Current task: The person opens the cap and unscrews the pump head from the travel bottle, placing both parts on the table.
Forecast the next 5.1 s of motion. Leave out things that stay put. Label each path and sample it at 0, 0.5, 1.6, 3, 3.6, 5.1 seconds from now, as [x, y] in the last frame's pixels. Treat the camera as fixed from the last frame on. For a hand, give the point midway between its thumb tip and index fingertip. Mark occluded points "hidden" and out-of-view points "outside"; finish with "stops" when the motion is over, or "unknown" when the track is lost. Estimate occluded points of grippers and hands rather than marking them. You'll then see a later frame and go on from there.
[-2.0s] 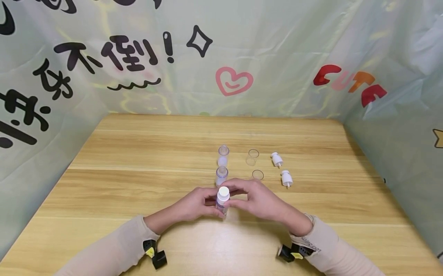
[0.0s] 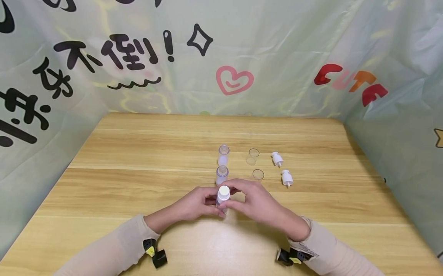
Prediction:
white pump head: [224, 193] [225, 192] [228, 189] [260, 174] [272, 174] [290, 192]
right hand: [222, 199] [225, 197] [230, 192] [263, 175] [274, 176] [294, 193]

